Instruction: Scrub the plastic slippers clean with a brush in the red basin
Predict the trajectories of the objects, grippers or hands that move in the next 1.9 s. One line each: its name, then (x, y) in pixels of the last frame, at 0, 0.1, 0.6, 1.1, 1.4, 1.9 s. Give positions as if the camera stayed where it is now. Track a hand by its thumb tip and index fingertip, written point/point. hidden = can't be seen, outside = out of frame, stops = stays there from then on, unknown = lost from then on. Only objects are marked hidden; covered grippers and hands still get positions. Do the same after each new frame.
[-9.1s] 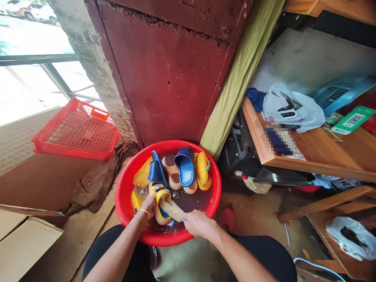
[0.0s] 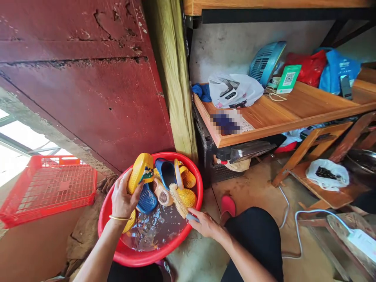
yellow slipper with green cartoon: (141, 172) (142, 169) (123, 172) (127, 182) (138, 176) (154, 180)
left hand: (144, 184)/(133, 170) (143, 181)/(132, 168) (127, 178)/(122, 170) (138, 188)/(131, 185) (146, 182)/(139, 178) (157, 178)/(152, 179)

